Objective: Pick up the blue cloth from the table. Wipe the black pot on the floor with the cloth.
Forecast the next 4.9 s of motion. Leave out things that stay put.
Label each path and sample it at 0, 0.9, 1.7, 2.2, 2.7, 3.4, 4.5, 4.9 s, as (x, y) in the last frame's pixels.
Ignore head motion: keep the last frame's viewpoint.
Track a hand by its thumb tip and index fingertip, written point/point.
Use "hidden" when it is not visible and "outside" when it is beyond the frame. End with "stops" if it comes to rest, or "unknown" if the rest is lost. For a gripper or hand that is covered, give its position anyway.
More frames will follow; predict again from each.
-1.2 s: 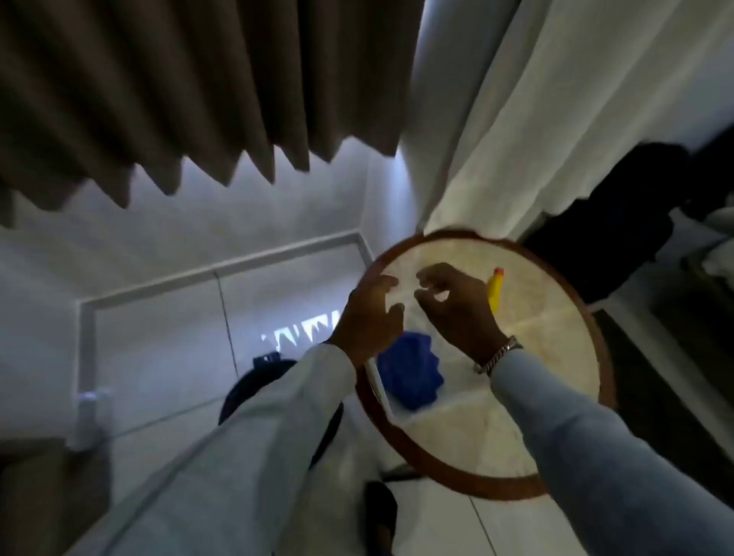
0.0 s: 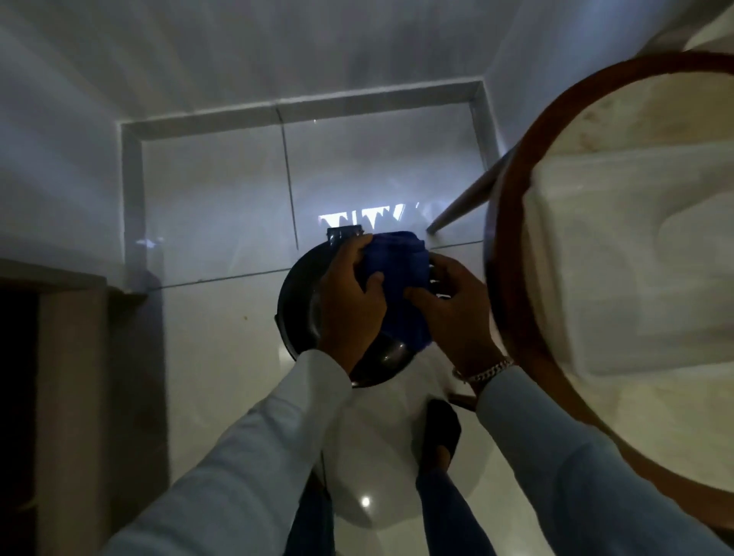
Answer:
blue cloth: (396, 284) (371, 294) (364, 306) (372, 301) (347, 315) (330, 306) (327, 313) (323, 324)
left hand: (376, 270)/(370, 235) (340, 348)/(321, 268) (338, 336)/(322, 273) (340, 335)/(322, 272) (339, 340)/(317, 273) (354, 317)/(336, 280) (353, 319)/(330, 287) (317, 331)/(291, 323)
right hand: (410, 288)/(421, 257) (350, 310)/(363, 276) (347, 320)/(353, 291) (365, 305)/(370, 283) (364, 290)/(360, 264) (378, 275)/(385, 251) (376, 274)/(384, 252) (334, 327)/(356, 320)

